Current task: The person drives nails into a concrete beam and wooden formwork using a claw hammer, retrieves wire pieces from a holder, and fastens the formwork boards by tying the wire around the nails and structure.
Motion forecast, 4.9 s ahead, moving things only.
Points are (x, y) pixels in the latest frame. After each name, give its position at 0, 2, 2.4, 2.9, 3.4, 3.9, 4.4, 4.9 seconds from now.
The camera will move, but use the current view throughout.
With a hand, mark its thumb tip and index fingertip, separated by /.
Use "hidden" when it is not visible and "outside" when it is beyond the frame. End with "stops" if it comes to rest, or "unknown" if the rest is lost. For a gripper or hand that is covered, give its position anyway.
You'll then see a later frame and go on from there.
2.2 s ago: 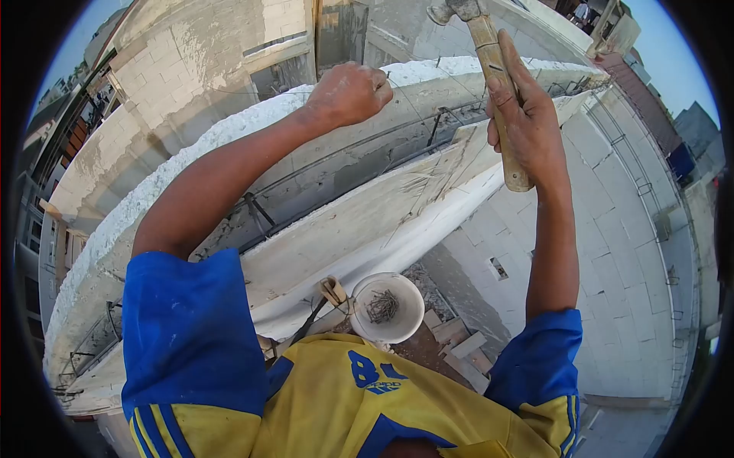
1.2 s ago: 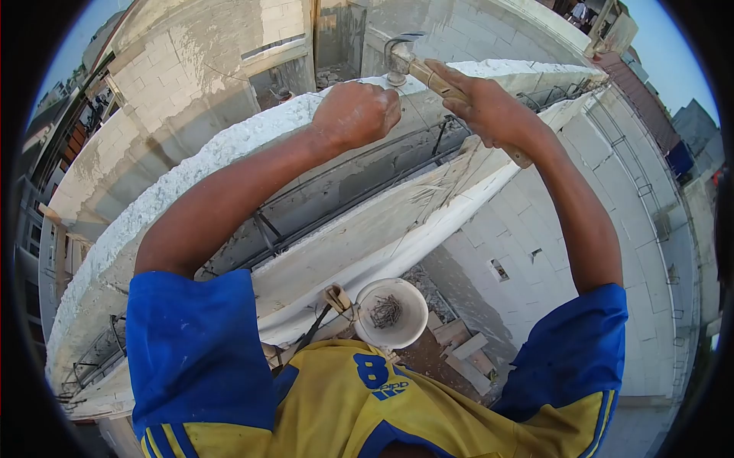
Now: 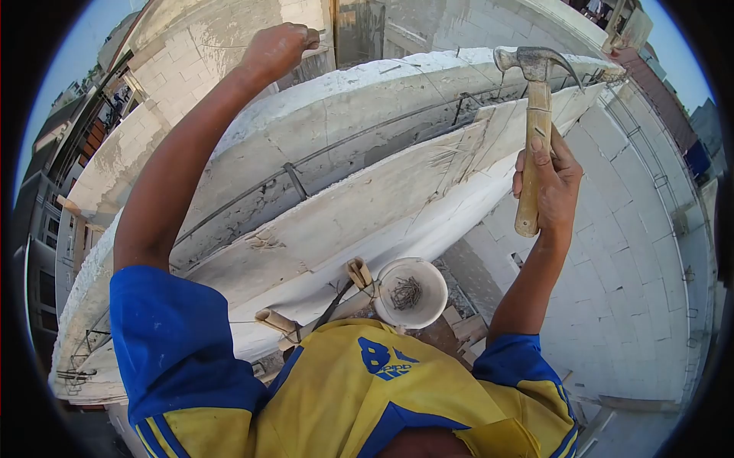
claw hammer with wooden handle: (537, 128) (312, 64) (195, 110) (53, 229) (46, 281) (56, 289) (49, 289) (53, 284)
steel nail: (320, 32) hidden (55, 308) (64, 305) (65, 304) (64, 302) (67, 304) (71, 295)
left hand: (316, 41)/(313, 38) (69, 337)/(72, 336) (56, 306)/(55, 305) (62, 304)/(62, 308) (64, 301)/(64, 304) (66, 301)/(66, 304) (68, 301)/(69, 307) (73, 315)/(76, 315)
right hand: (537, 131)/(532, 115) (284, 58)/(288, 53) (188, 121)/(197, 108) (50, 246)/(52, 226) (45, 295)/(36, 279) (57, 299)/(52, 290) (46, 302)/(47, 292) (51, 298)/(55, 286)

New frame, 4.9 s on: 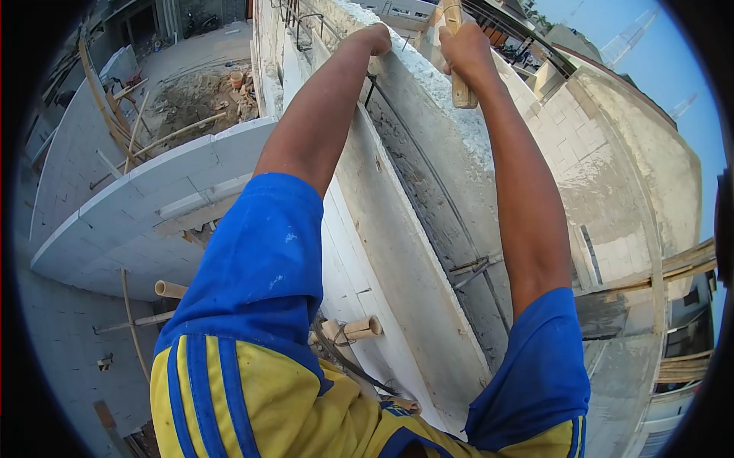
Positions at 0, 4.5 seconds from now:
left hand: (380, 39)/(378, 42) (388, 444)/(390, 441)
right hand: (438, 28)/(451, 42) (596, 407)/(600, 404)

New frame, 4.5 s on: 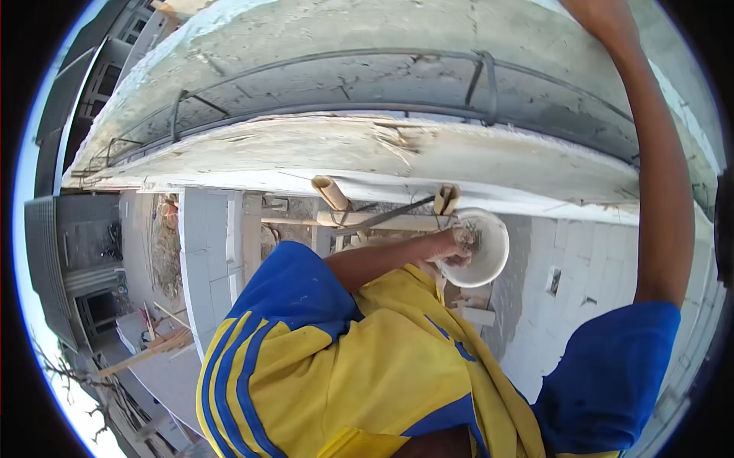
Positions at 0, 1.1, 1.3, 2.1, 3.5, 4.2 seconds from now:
claw hammer with wooden handle: hidden outside hidden (107, 87) (102, 84) (106, 52)
left hand: (470, 250)/(473, 244) (111, 95)/(109, 97) (111, 99)/(109, 101) (111, 101)/(107, 106) (113, 100)/(110, 102) (103, 99)/(104, 102)

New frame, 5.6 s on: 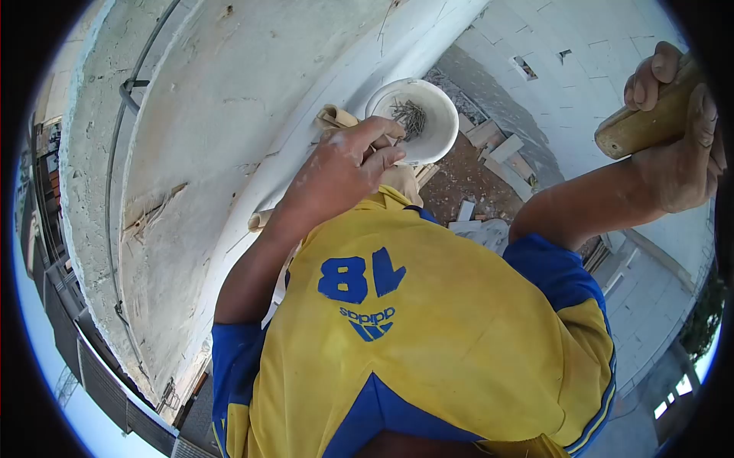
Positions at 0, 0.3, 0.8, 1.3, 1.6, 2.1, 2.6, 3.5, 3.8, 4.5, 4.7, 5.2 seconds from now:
claw hammer with wooden handle: (682, 101) (603, 157) (463, 243) (445, 256) (448, 250) (446, 248) (446, 245) (446, 241) (447, 237) (452, 230) (465, 225) hidden
left hand: (398, 152)/(396, 132) (409, 129)/(411, 119) (399, 133)/(396, 135) (419, 123)/(411, 121) (402, 114)/(393, 117) (410, 126)/(404, 126) (412, 131)/(405, 130) (417, 132)/(409, 130) (415, 136)/(406, 131) (430, 107)/(429, 106) (428, 120)/(431, 116) (146, 440)/(133, 422)

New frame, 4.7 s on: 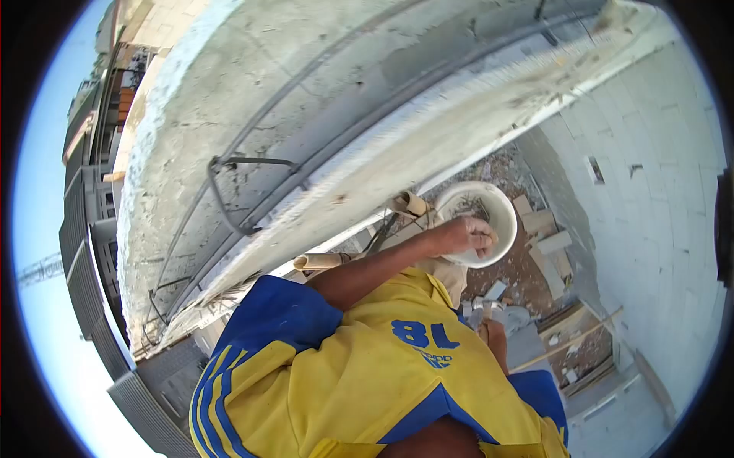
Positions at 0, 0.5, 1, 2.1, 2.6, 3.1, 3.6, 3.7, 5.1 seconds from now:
claw hammer with wooden handle: (485, 324) hidden hidden (91, 324) (107, 306) (102, 309) (100, 307) (97, 309) (104, 302)
steel nail: hidden (140, 407) (120, 300) (121, 307) (120, 306) (118, 307) (117, 305) (117, 304) (122, 299)
left hand: (488, 244)/(492, 238) (144, 411)/(138, 395) (114, 300)/(118, 300) (118, 306)/(122, 306) (120, 306)/(123, 305) (120, 304)/(123, 305) (121, 304)/(122, 304) (122, 303)/(123, 303) (126, 302)/(127, 306)
right hand: (483, 314)/(481, 318) (556, 84)/(568, 82) unknown

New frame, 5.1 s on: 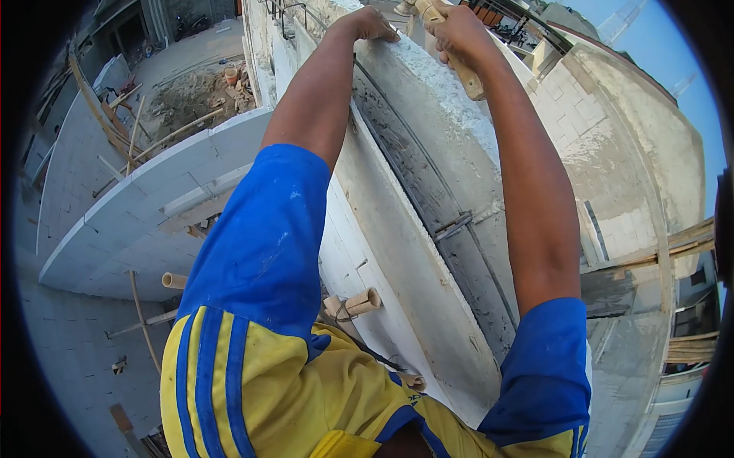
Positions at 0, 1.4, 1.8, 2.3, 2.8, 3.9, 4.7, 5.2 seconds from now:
claw hammer with wooden handle: (447, 37) (401, 96) (238, 183) (272, 151) (474, 116) hidden hidden hidden
bundle of dark tie wire: (367, 349) (367, 349) (367, 349) (367, 349) (367, 349) (367, 349) (356, 342) (351, 338)
left hand: (393, 37)/(381, 28) (406, 96)/(416, 54) (226, 152)/(238, 161) (273, 116)/(279, 122) (470, 128)/(503, 114) (528, 95)/(538, 46) (336, 335)/(339, 332) (320, 325)/(331, 322)
right hand: (426, 25)/(437, 17) (437, 151)/(450, 71) (501, 183)/(524, 147) (506, 184)/(529, 162) (593, 196)/(594, 174) outside (365, 351)/(369, 343) (366, 348)/(370, 340)

